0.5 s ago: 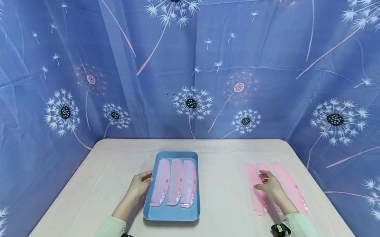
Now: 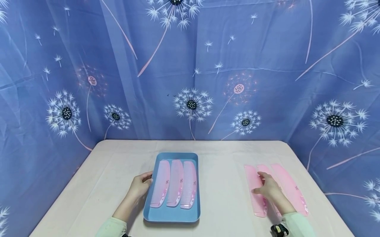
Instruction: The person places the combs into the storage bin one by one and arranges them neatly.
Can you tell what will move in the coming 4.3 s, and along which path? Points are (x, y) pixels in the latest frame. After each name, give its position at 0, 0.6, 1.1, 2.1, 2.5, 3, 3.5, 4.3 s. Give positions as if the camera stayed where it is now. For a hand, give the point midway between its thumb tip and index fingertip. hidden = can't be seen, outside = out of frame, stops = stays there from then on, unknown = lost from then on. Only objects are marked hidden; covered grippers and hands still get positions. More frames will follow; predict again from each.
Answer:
pink plastic comb: (256, 190) (255, 190) (254, 190) (241, 187) (234, 186) (226, 183) (217, 181) (201, 178)
right hand: (258, 182) (257, 181) (256, 180) (248, 177) (242, 175) (234, 173) (225, 169) (208, 166)

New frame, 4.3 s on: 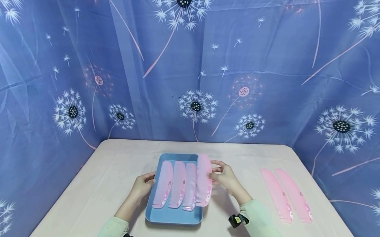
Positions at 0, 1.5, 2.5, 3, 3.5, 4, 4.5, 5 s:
pink plastic comb: (204, 180) (179, 183) (172, 186) (170, 185) stops
right hand: (211, 169) (187, 173) (181, 179) (179, 179) (178, 179) (187, 171) (206, 164) (233, 161)

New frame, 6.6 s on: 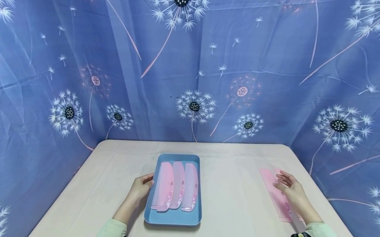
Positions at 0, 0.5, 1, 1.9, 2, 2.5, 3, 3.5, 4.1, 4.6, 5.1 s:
pink plastic comb: (276, 194) (276, 194) (274, 195) (273, 195) (273, 195) (270, 194) (263, 191) (252, 187) (237, 183) (224, 181) (214, 179)
right hand: (279, 178) (280, 182) (278, 186) (276, 188) (276, 188) (276, 187) (270, 186) (260, 180) (244, 175) (231, 173) (222, 171)

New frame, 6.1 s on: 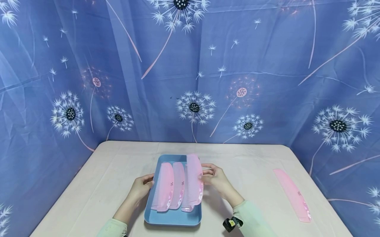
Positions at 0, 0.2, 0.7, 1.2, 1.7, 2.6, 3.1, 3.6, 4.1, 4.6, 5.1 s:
pink plastic comb: (195, 180) (192, 180) (186, 181) (181, 182) (179, 184) stops
right hand: (202, 171) (199, 172) (193, 173) (190, 175) (189, 177) (202, 166) (217, 162) (233, 160) (247, 159) (262, 161) (275, 166)

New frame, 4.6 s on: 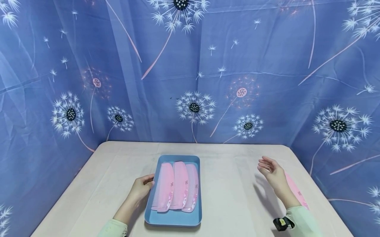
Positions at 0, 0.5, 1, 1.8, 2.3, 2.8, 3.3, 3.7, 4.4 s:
pink plastic comb: (295, 193) (295, 193) (295, 193) (295, 193) (295, 193) (293, 195) (292, 195) (290, 194) (283, 192)
right hand: (262, 161) (275, 166) (288, 172) (298, 182) (298, 185) (297, 189) (296, 191) (296, 191) (292, 188)

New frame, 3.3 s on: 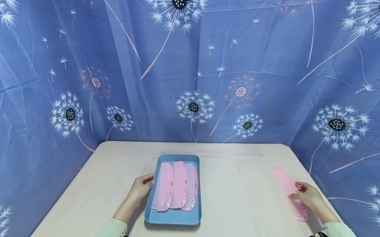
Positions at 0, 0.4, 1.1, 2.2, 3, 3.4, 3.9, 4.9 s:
pink plastic comb: (291, 194) (290, 193) (282, 191) (259, 183) (244, 184) (237, 181) (223, 179) (204, 178)
right hand: (295, 189) (295, 190) (291, 187) (268, 178) (253, 179) (245, 176) (231, 173) (213, 173)

